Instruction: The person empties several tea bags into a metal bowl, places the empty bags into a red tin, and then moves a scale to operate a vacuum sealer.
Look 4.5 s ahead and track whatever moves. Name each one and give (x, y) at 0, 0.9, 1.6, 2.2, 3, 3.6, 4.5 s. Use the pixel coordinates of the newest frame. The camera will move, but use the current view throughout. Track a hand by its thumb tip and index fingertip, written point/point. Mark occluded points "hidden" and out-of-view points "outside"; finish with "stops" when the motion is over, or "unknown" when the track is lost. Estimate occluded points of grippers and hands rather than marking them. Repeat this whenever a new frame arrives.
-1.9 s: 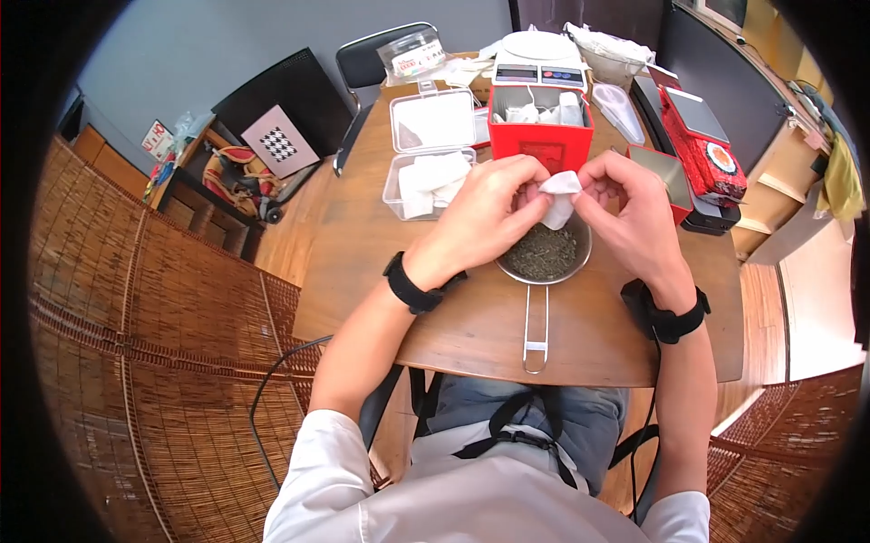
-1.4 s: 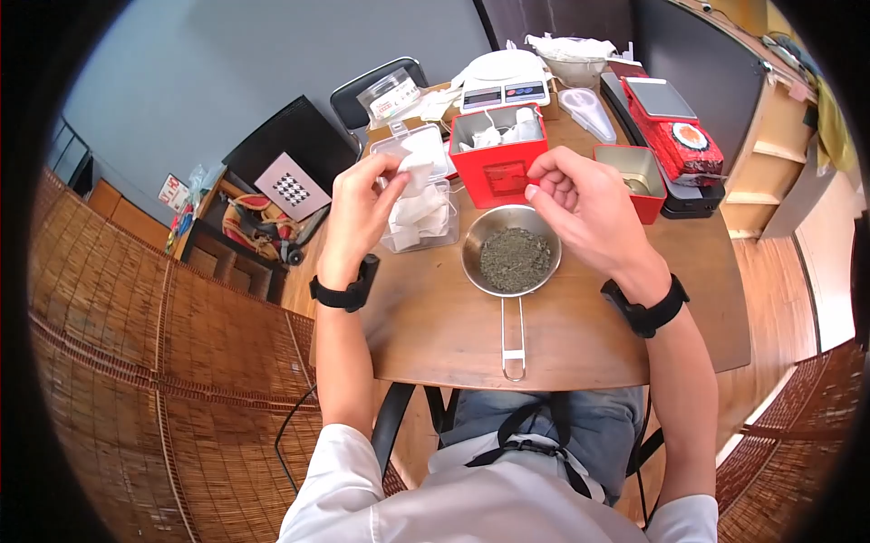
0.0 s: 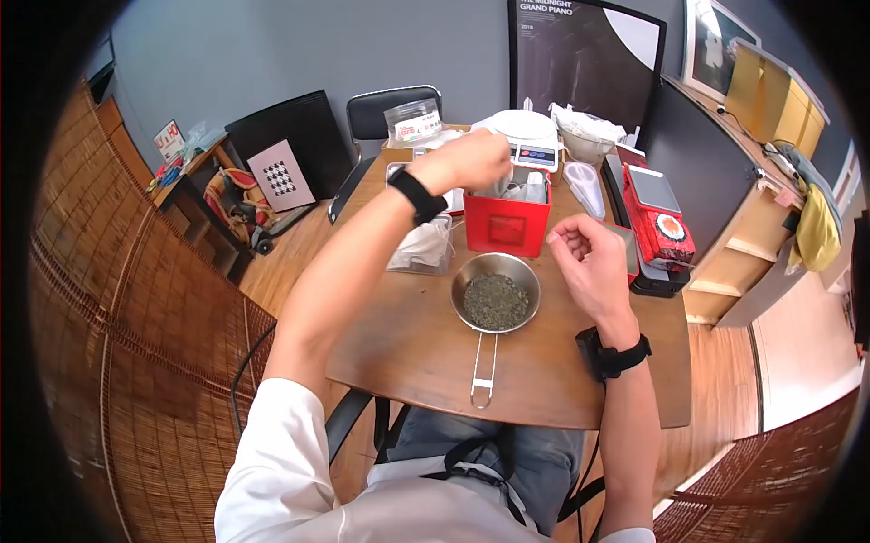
white tea bag: (500, 182) (494, 269) (496, 281) (492, 280) (493, 282) (495, 299) (494, 277)
left hand: (506, 167)/(496, 166) (497, 261)/(496, 240) (482, 267)/(486, 257) (484, 267)/(488, 260) (479, 271)/(484, 265) (482, 289)/(487, 282) (491, 295)/(498, 257)
right hand: (553, 236)/(558, 237) (507, 270)/(512, 256) (506, 278)/(509, 270) (510, 278)/(508, 269) (517, 274)/(513, 261) (515, 293)/(512, 283) (507, 289)/(510, 281)

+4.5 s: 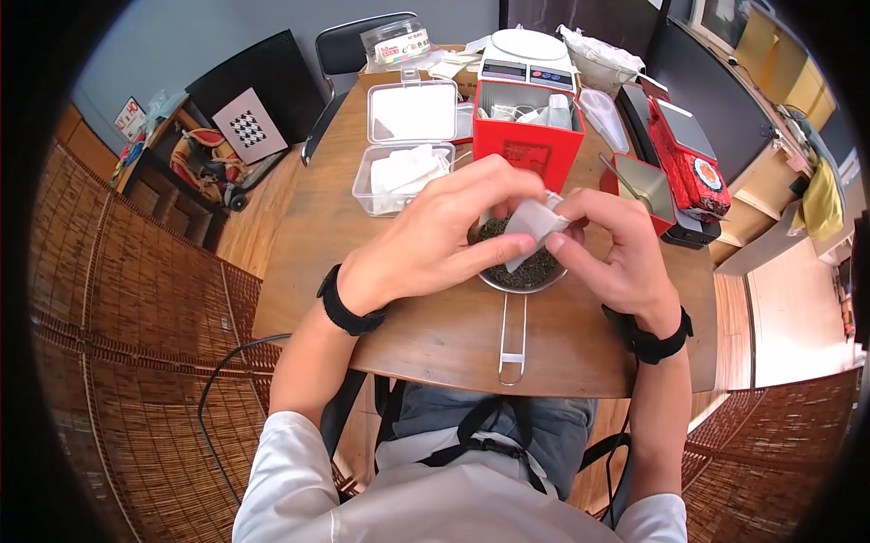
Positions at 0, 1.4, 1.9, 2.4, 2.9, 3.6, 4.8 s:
white tea bag: (531, 228) (507, 215) (507, 214) (493, 196) (491, 204) (508, 226) (532, 217)
left hand: (528, 251)/(538, 200) (496, 207)/(502, 192) (497, 203)/(506, 186) (486, 191)/(482, 161) (491, 194)/(483, 170) (508, 215)/(506, 190) (519, 208)/(529, 188)
right hand: (549, 243)/(552, 233) (569, 189)/(578, 201) unknown

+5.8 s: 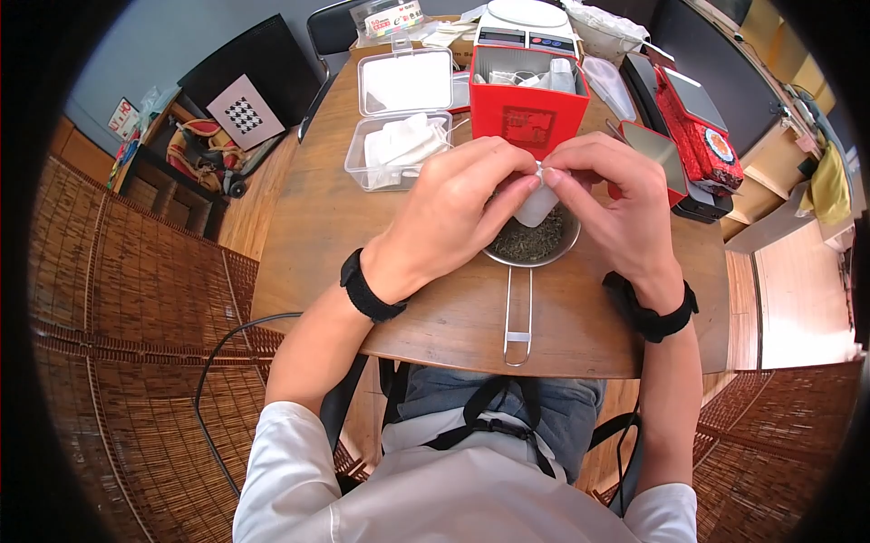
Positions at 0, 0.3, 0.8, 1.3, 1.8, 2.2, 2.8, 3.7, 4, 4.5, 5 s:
white tea bag: (537, 200) (541, 193) (530, 174) (530, 175) (542, 176) (544, 174) (534, 171) (527, 192) (537, 189) (535, 185) (533, 194)
left hand: (531, 181)/(528, 169) (521, 173)/(518, 163) (516, 167)/(509, 159) (518, 168)/(512, 157) (514, 166)/(510, 158) (521, 174)/(518, 157) (508, 160)/(503, 148) (513, 169)/(512, 160) (521, 169)/(517, 157) stops
right hand: (551, 174)/(551, 165) (561, 166)/(562, 158) (566, 159)/(568, 151) (557, 174)/(560, 159) (563, 175)/(560, 159) (563, 165)/(568, 148) (563, 169)/(560, 146) (548, 182)/(554, 170) (555, 177)/(561, 168) (553, 179)/(558, 148) (550, 173)/(555, 163)

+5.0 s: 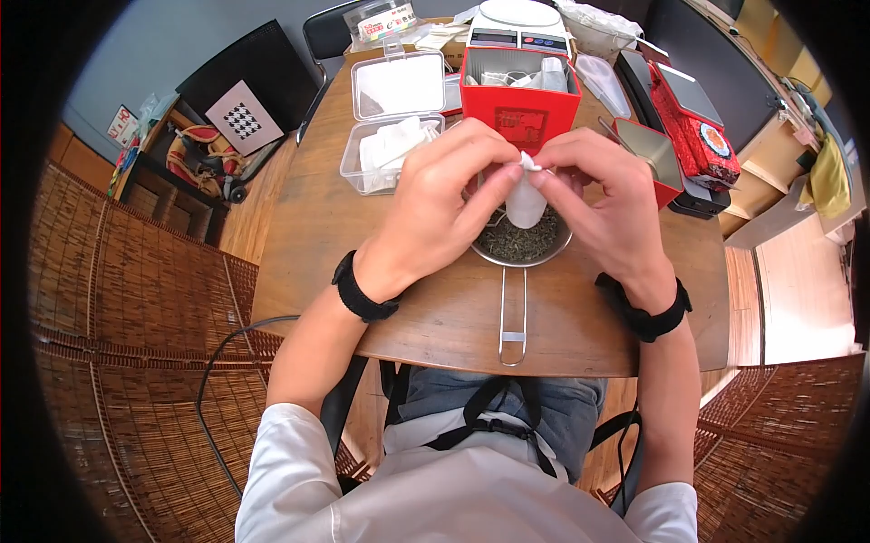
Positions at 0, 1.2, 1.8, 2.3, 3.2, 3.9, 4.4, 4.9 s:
white tea bag: (525, 194) (526, 188) (525, 183) (546, 174) (535, 166) (532, 169) (532, 174) (540, 167)
left hand: (510, 168)/(510, 158) (504, 168)/(500, 161) (511, 173)/(507, 162) (514, 177)/(515, 165) (511, 171)/(502, 170) (510, 177)/(509, 164) (514, 189)/(510, 174) (518, 189)/(502, 177)
right hand: (541, 172)/(545, 162) (548, 170)/(549, 156) (547, 170)/(552, 158) (548, 167)/(556, 151) (560, 154)/(566, 145) (556, 160)/(561, 150) (555, 160)/(560, 150) (565, 157)/(569, 147)

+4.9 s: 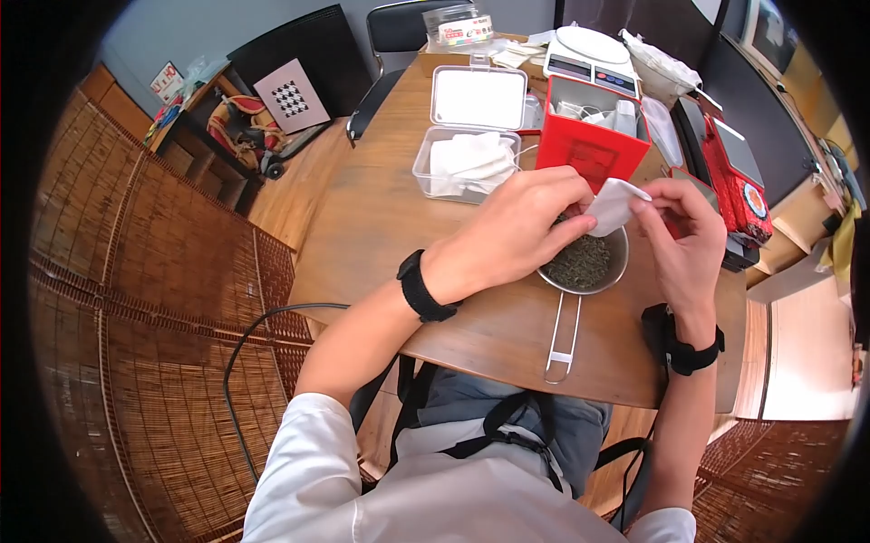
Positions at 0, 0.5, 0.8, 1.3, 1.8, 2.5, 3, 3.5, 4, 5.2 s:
white tea bag: (613, 206) (610, 213) (593, 177) (457, 122) (449, 134) hidden hidden hidden hidden hidden
white tea bag: hidden hidden hidden hidden hidden hidden hidden hidden (622, 120) (641, 184)
left hand: (592, 223)/(579, 209) (592, 221)/(584, 212) (568, 183)/(568, 170) (447, 124)/(455, 112) (446, 138)/(456, 104) (477, 148)/(465, 151) (508, 151)/(490, 147) (607, 94)/(607, 85) (625, 103)/(617, 103) (632, 139)/(622, 154)
right hand: (635, 202)/(640, 193) (625, 212)/(629, 209) (646, 196)/(647, 187) (643, 198)/(645, 197) (639, 206)/(643, 205) (631, 211)/(638, 210) (639, 210)/(644, 206) (640, 213)/(643, 207) (641, 211)/(643, 207) (633, 207)/(643, 178)

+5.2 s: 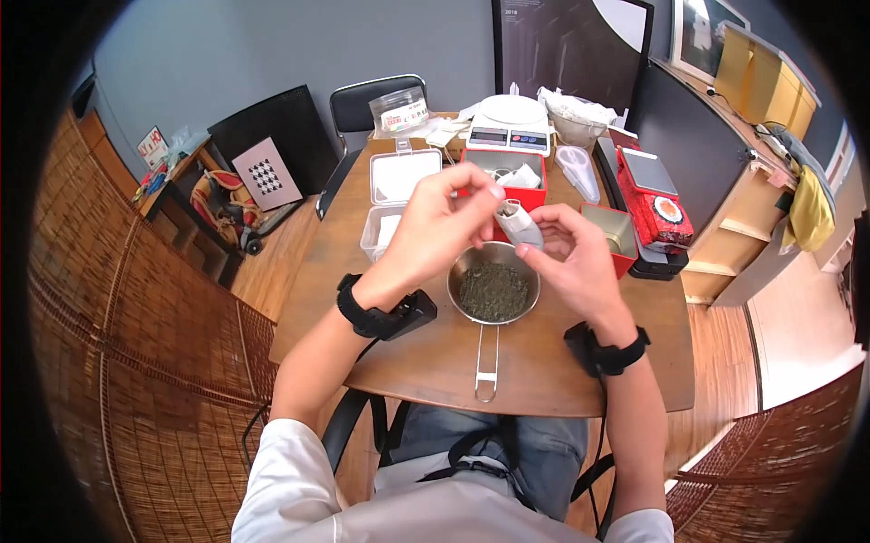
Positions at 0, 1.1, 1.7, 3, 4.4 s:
white tea bag: (519, 225) (525, 260) (523, 258) (516, 262) (516, 250)
left hand: (498, 194)/(495, 207) (472, 227)/(474, 229) (471, 228)/(473, 228) (491, 263)/(498, 246) (482, 261)/(499, 241)
right hand: (520, 245)/(528, 220) (534, 265)/(520, 241) (526, 257)/(523, 240) (512, 268)/(515, 251) (525, 246)/(525, 226)

